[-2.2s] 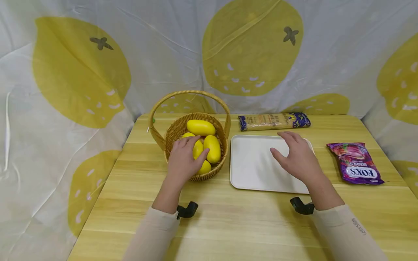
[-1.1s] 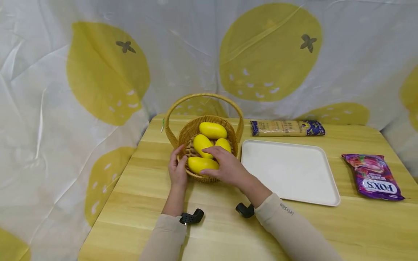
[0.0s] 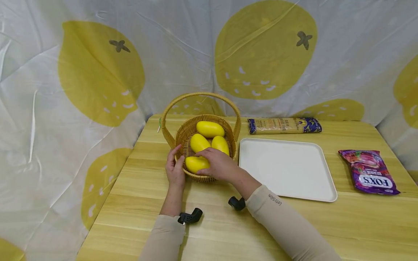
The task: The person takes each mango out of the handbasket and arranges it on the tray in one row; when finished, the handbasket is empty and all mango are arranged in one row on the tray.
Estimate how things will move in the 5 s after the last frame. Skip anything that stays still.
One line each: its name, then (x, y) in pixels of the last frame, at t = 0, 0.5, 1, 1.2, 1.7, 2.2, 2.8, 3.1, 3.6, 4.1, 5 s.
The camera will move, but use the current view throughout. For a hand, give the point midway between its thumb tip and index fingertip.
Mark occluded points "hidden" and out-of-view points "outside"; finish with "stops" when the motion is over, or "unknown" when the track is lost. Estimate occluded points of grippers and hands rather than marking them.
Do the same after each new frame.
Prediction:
yellow mango: (199, 165) (199, 165) (199, 162) (200, 156) (216, 148) (228, 155) (240, 175) (256, 169) (276, 148) (269, 146) (252, 156)
right hand: (191, 165) (193, 166) (194, 162) (195, 156) (210, 143) (221, 148) (234, 170) (248, 160) (266, 135) (265, 135) (247, 144)

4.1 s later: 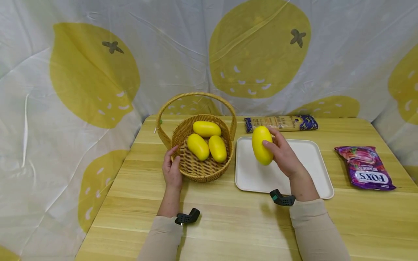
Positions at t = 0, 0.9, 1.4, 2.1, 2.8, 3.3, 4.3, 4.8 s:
yellow mango: (263, 145) (246, 154) (243, 155) (243, 156) (239, 147) stops
right hand: (261, 133) (244, 143) (242, 145) (243, 146) (248, 140) (206, 153) (182, 146) (182, 147)

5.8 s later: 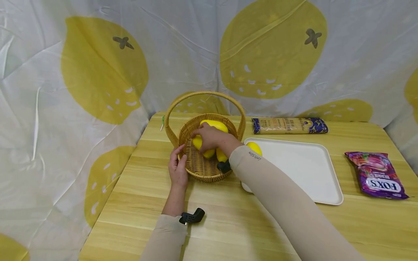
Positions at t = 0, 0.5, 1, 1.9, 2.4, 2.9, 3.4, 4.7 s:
yellow mango: (204, 146) (203, 141) (205, 134) (245, 158) (279, 148) (282, 152) (278, 160) (272, 162)
right hand: (191, 145) (191, 140) (193, 133) (235, 155) (270, 136) (273, 141) (273, 149) (272, 150)

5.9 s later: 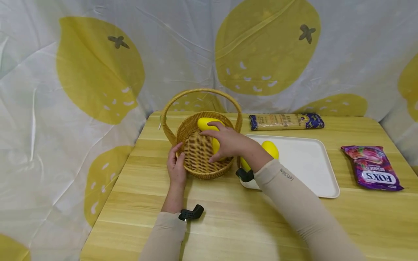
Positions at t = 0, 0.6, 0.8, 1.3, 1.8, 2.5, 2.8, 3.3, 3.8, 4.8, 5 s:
yellow mango: (217, 146) (216, 146) (216, 146) (217, 147) (216, 148) (209, 147) (216, 152) (231, 163) (261, 155) (290, 151) (292, 154)
right hand: (199, 147) (204, 149) (205, 151) (207, 152) (207, 152) (196, 152) (202, 151) (220, 160) (254, 150) (290, 144) (291, 148)

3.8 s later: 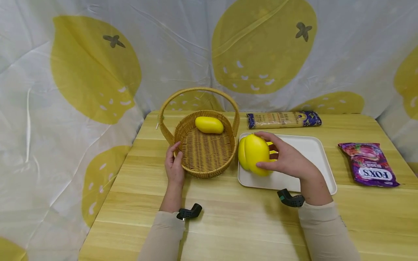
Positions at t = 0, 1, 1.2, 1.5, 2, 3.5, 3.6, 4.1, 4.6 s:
yellow mango: (258, 154) (287, 149) (289, 153) (288, 158) (288, 157) stops
right hand: (251, 149) (287, 142) (289, 146) (288, 150) (289, 151) (287, 146) (286, 144) (231, 150) (195, 124)

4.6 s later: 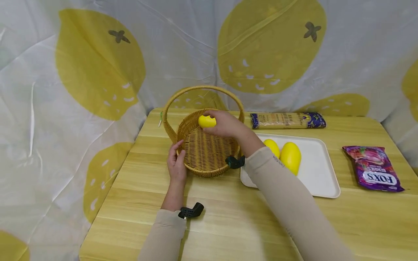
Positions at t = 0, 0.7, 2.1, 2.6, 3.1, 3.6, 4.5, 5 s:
yellow mango: (210, 122) (210, 126) (201, 151) (201, 152) (206, 142) (216, 144) (264, 164) (306, 142)
right hand: (199, 123) (200, 121) (185, 150) (186, 152) (193, 143) (204, 142) (258, 159) (307, 130)

